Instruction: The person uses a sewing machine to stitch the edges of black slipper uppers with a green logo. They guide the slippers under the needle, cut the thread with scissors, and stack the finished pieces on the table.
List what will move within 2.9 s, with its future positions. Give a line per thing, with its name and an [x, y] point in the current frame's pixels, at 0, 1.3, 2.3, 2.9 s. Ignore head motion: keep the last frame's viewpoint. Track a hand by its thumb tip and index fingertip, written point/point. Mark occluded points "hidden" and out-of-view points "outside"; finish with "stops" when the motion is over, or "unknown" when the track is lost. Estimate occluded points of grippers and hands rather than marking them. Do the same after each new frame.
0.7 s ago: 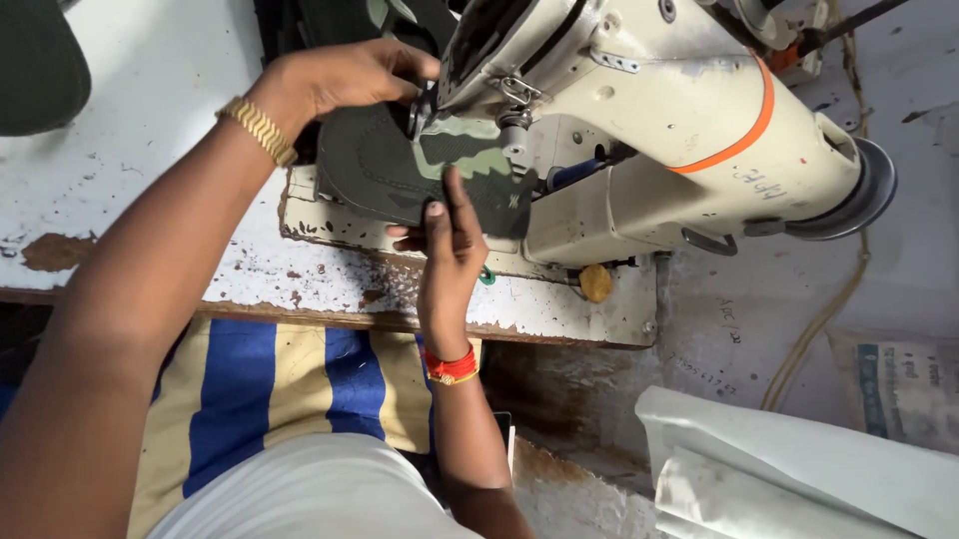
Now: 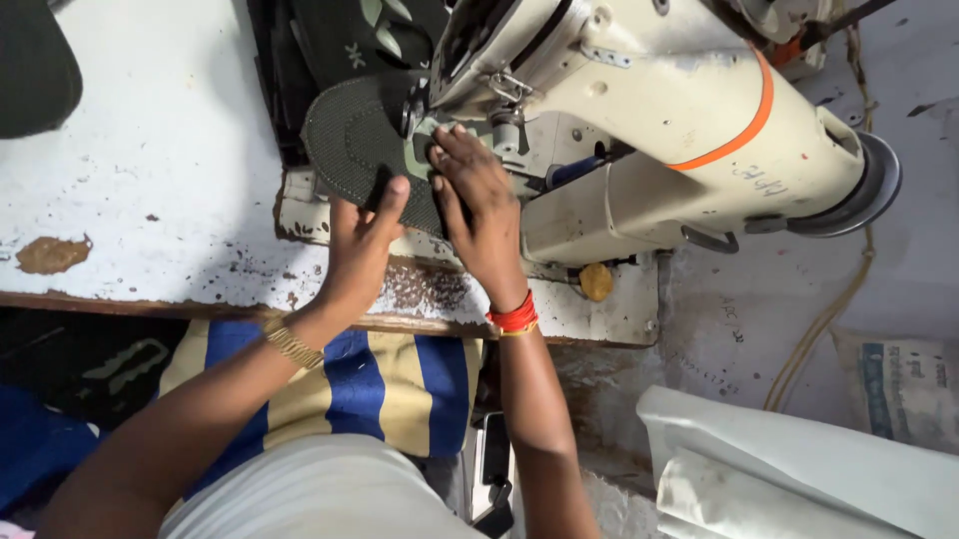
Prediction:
black slipper upper with green logo: [408, 157] [431, 186] [418, 196] [415, 193]
left hand: [396, 187]/[391, 174] [399, 128]/[407, 118] [401, 151]/[394, 91] [404, 149]/[409, 89]
right hand: [438, 177]/[433, 146] [437, 186]/[441, 158] [476, 209]/[498, 165] [484, 212]/[487, 175]

